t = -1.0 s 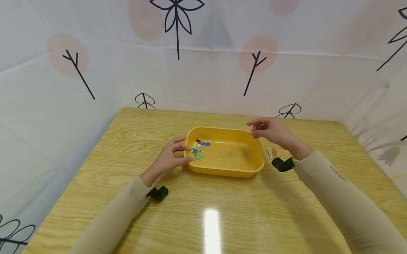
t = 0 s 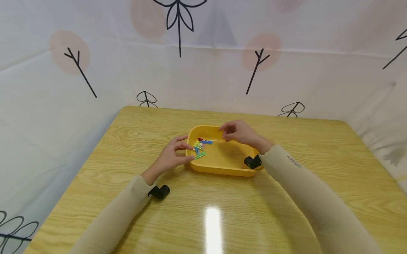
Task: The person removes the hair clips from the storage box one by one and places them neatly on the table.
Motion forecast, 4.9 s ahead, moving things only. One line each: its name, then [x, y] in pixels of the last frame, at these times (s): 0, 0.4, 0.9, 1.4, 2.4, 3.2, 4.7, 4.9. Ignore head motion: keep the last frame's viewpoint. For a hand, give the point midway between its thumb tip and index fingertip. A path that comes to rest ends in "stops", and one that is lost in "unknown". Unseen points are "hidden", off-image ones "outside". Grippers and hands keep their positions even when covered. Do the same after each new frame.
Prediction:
blue hair clip: [207, 143] [207, 143] [207, 142] [208, 149] [216, 151] [215, 150] [221, 128] [224, 126]
right hand: [227, 135] [219, 140] [214, 144] [214, 149] [221, 147] [221, 150] [226, 130] [229, 128]

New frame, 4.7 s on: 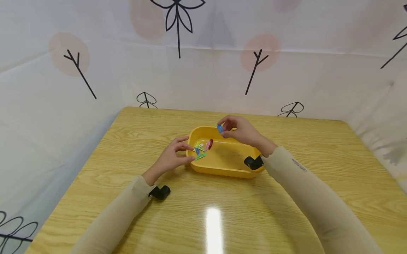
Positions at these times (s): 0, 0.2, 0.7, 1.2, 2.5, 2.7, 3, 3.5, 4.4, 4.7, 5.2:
blue hair clip: [220, 128] [223, 127] [238, 125] [256, 126] [280, 138] [282, 141] [285, 145] [286, 149] [283, 154] stops
right hand: [226, 130] [228, 129] [244, 126] [261, 125] [285, 135] [288, 137] [291, 141] [292, 147] [289, 151] stops

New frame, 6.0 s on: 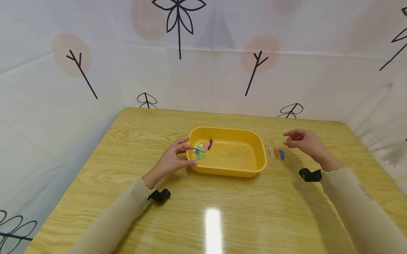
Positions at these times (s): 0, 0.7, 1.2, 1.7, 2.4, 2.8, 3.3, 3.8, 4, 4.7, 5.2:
right hand: [290, 139] [275, 127] [261, 126] [245, 128] [226, 136] [222, 143] [217, 146] [219, 150] [218, 150] [218, 152] [220, 149]

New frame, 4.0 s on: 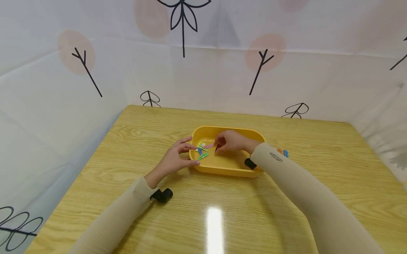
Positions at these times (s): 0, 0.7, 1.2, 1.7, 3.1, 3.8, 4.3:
dark red hair clip: [216, 149] [215, 147] [217, 148] [216, 147] [216, 143] [228, 128] [246, 127]
right hand: [222, 150] [221, 151] [224, 149] [222, 149] [221, 144] [233, 130] [250, 128]

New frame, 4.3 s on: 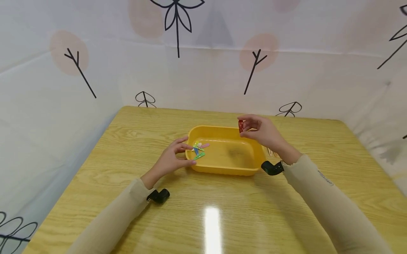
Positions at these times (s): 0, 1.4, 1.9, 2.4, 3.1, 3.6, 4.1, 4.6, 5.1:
dark red hair clip: [241, 126] [279, 139] [285, 144] [288, 150] [287, 154] stops
right hand: [244, 127] [283, 139] [289, 144] [293, 148] [292, 153] [291, 153] [292, 152] [295, 142] [291, 134]

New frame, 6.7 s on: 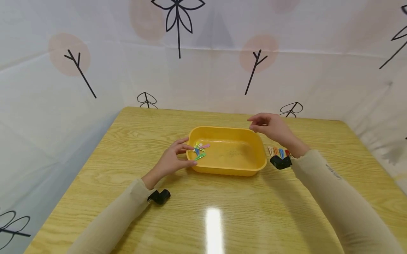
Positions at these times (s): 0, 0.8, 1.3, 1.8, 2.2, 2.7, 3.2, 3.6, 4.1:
right hand: [255, 125] [235, 127] [221, 135] [215, 143] [212, 147] stops

